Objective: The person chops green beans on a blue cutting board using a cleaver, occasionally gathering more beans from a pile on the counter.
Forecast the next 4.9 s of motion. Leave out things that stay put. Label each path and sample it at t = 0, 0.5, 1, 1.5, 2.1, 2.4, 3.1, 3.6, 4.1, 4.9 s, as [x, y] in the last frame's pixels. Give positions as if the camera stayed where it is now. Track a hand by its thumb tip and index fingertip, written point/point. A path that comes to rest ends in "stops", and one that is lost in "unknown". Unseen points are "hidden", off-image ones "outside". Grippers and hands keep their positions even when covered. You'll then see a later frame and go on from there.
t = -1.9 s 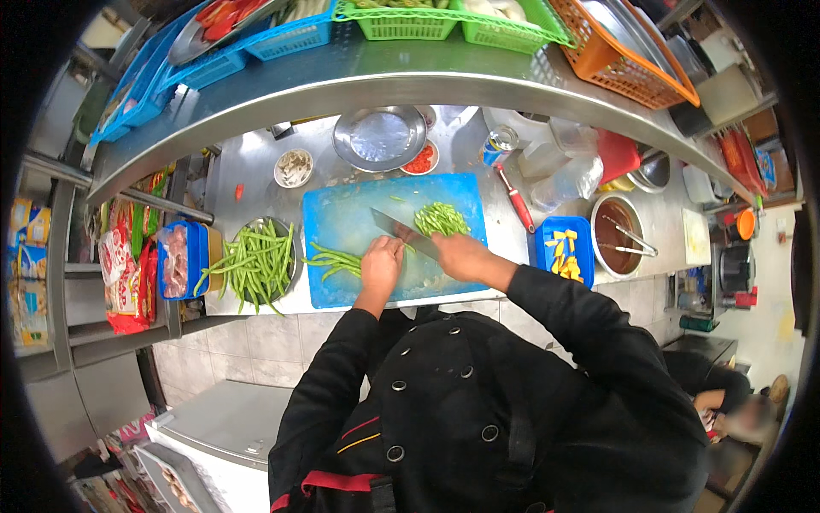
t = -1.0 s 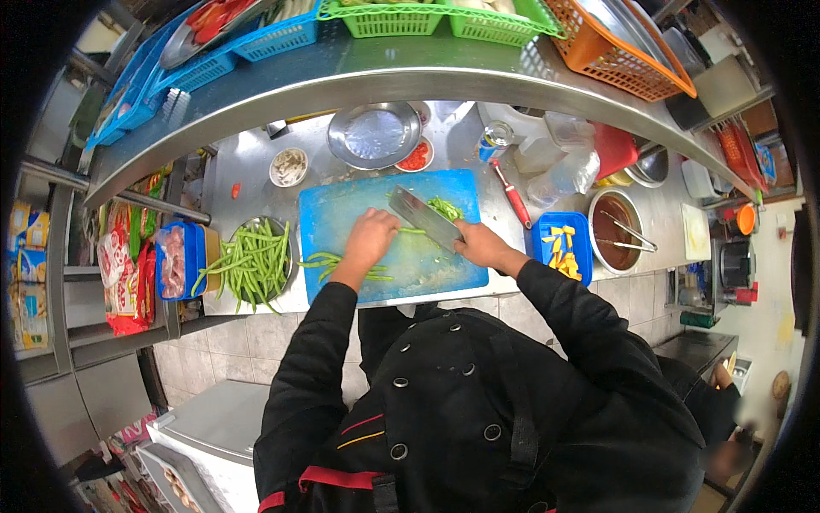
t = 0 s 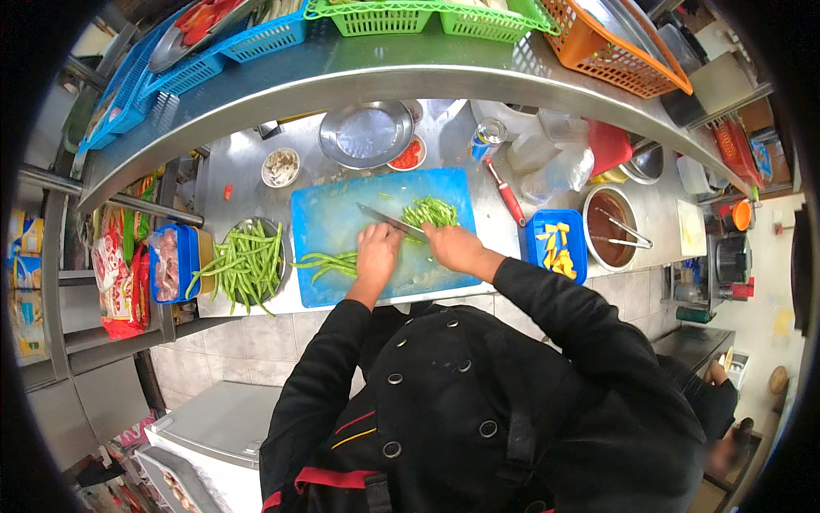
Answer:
steel cleaver with dark handle: [398, 224] [402, 226] [409, 228] [408, 229] [390, 221] [399, 227] [401, 231] [379, 220] [400, 243] [419, 225]
left hand: [397, 240]/[401, 235] [399, 241]/[399, 236] [400, 241]/[400, 236] [401, 242]/[398, 235] [390, 240]/[385, 233] [399, 243]/[397, 238] [393, 242]/[390, 239] [389, 242]/[388, 238] [335, 254]/[335, 253] [389, 246]/[390, 238]
right hand: [441, 246]/[434, 235] [433, 247]/[431, 234] [439, 246]/[436, 236] [439, 250]/[435, 238] [421, 248]/[421, 235] [436, 250]/[430, 239] [431, 250]/[426, 237] [408, 242]/[407, 229] [426, 260]/[423, 244] [443, 247]/[443, 235]

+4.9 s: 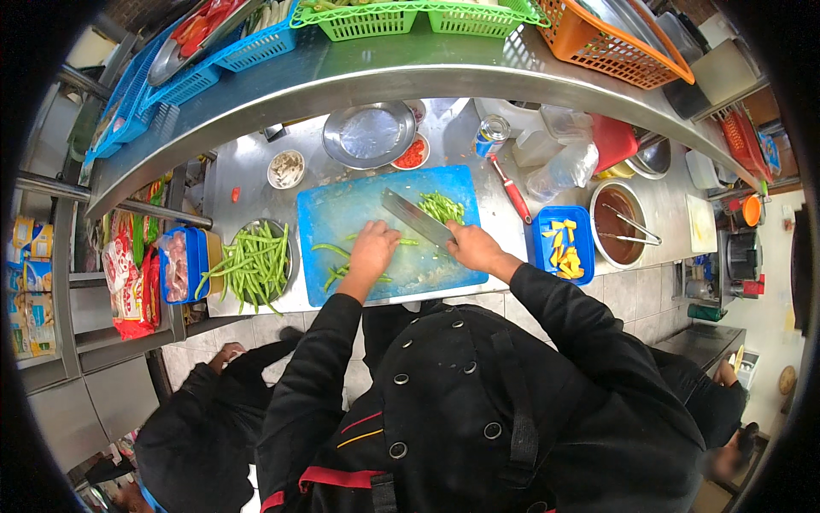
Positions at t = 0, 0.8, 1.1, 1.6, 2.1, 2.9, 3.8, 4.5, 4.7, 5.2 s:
steel cleaver with dark handle: [424, 223] [404, 225] [409, 230] [398, 226] [390, 222] [387, 222] [388, 226] [388, 227] [392, 230] [382, 225]
green bean: [393, 241] [409, 240] [411, 240] [404, 239] [403, 239] [400, 240] [395, 241] [398, 243] [401, 244] hidden
right hand: [449, 245]/[449, 233] [445, 250]/[439, 238] [444, 248]/[440, 239] [437, 249]/[431, 238] [428, 244]/[424, 232] [425, 244]/[419, 233] [425, 247]/[421, 236] [426, 246]/[420, 235] [428, 250]/[423, 238] [416, 244]/[412, 234]

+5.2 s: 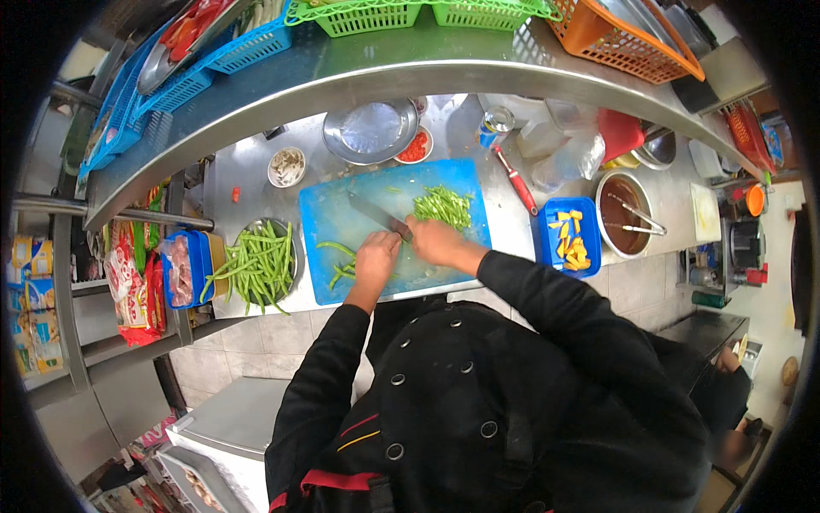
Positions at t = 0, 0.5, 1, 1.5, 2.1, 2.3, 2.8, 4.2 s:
steel cleaver with dark handle: [387, 221] [388, 217] [429, 221] [428, 218] [413, 222] [414, 226] [404, 215] [407, 224]
green bean: [336, 246] [344, 242] [392, 227] [390, 225] [397, 225] [393, 225] [391, 222] [406, 240]
left hand: [398, 243]/[396, 240] [372, 246]/[376, 240] [375, 226]/[380, 218] [390, 256]/[392, 248] [405, 236]/[407, 232] [402, 237]/[403, 232] stops
right hand: [422, 239]/[418, 229] [413, 240]/[412, 224] [452, 245]/[455, 234] [449, 244]/[454, 233] [446, 254]/[445, 240] [445, 249]/[442, 237] [427, 247]/[430, 232] [430, 252]/[431, 237]

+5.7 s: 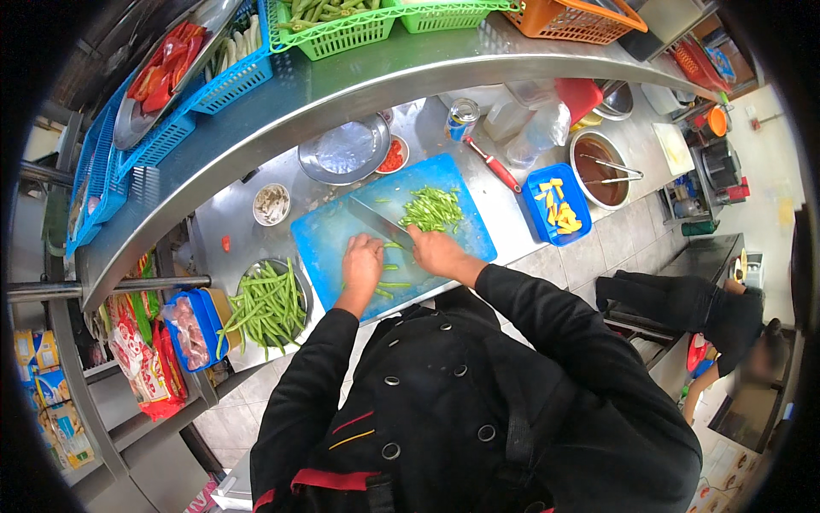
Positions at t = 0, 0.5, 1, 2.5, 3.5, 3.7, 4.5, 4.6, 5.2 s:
steel cleaver with dark handle: [386, 227] [395, 232] [380, 226] [404, 230] [390, 223] [401, 229] [387, 219] [383, 217] [385, 227]
green bean: [389, 267] [389, 267] [389, 267] [408, 241] [399, 242] stops
left hand: [382, 248]/[383, 244] [391, 247]/[391, 244] [391, 248]/[390, 245] [398, 243]/[400, 238] [391, 243]/[392, 237] stops
right hand: [418, 249]/[416, 234] [426, 251]/[420, 236] [416, 251]/[411, 236] [446, 253]/[439, 239] [426, 242]/[420, 231] [431, 249]/[426, 235] [422, 248]/[416, 236] stops

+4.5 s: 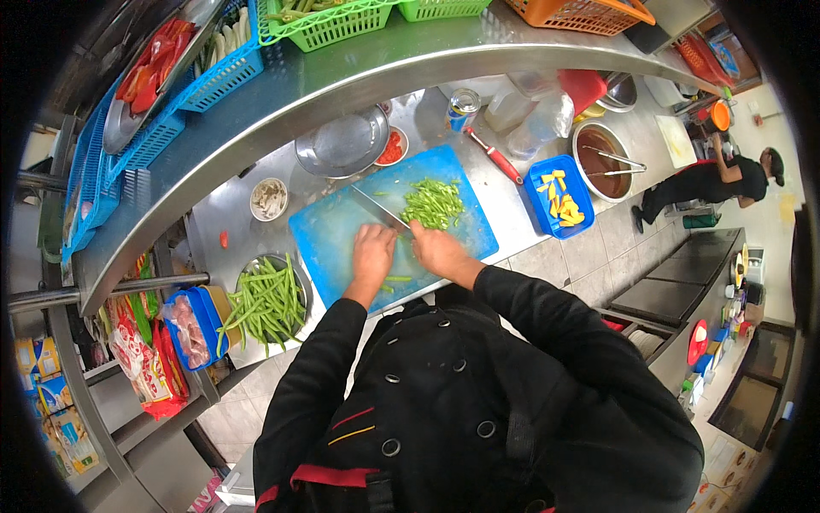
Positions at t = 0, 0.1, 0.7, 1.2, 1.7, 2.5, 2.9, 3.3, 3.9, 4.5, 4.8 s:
steel cleaver with dark handle: [387, 213] [383, 211] [385, 221] [380, 219] [390, 226] [373, 221] [447, 192] [450, 195] [487, 237] [441, 218] [412, 180]
pile of sliced green beans: [433, 204] [433, 204] [433, 204] [433, 204] [433, 204] [433, 204] [426, 215] [426, 212] [436, 210] [431, 198] [390, 153]
left hand: [394, 239]/[394, 234] [391, 237]/[391, 233] [388, 238]/[389, 235] [382, 240]/[382, 235] [388, 241]/[386, 237] [385, 243]/[383, 238] [398, 242]/[397, 231] [403, 212]/[382, 191] [443, 217]/[427, 184] [452, 210]/[434, 186] [409, 152]/[391, 136]
right hand: [423, 242]/[417, 229] [417, 238]/[411, 224] [420, 238]/[414, 227] [418, 240]/[412, 227] [419, 245]/[415, 231] [410, 245]/[405, 232] [468, 221]/[472, 206] [476, 230]/[474, 217] [490, 263]/[490, 259] [447, 257]/[446, 249] [410, 195]/[411, 192]

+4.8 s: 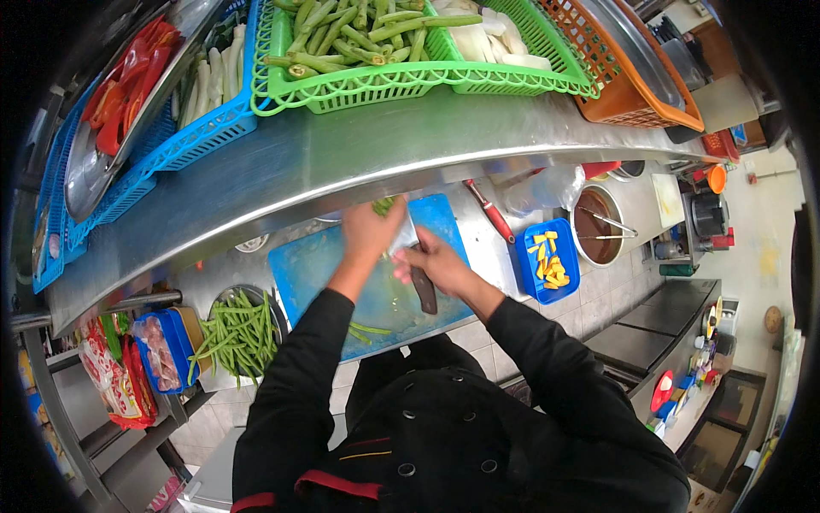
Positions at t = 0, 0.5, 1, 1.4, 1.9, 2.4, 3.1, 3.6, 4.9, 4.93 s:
steel cleaver with dark handle: [402, 233] [406, 213] [426, 215] [445, 279] [413, 272] [402, 276] [387, 269] [381, 259] [404, 277] [397, 277]
pile of sliced green beans: [383, 205] [357, 198] [331, 190] stops
green bean: [366, 328] [366, 328] [366, 328] [362, 329] [381, 297] [391, 289] stops
left hand: [402, 203]/[385, 181] [355, 175]/[347, 167] [325, 187]/[313, 177] [343, 307]/[344, 297] [373, 297]/[374, 294] [381, 292]/[384, 287] [394, 290]/[396, 278] [398, 293]/[399, 279] [385, 287]/[388, 280] [386, 287]/[388, 280]
right hand: [398, 251]/[399, 245] [389, 197]/[384, 197] [437, 233]/[435, 229] [473, 303]/[468, 297] [448, 288]/[448, 277] [442, 283]/[435, 272] [428, 281]/[424, 270] [420, 270]/[417, 257] [438, 287]/[433, 278] [435, 287]/[430, 278]

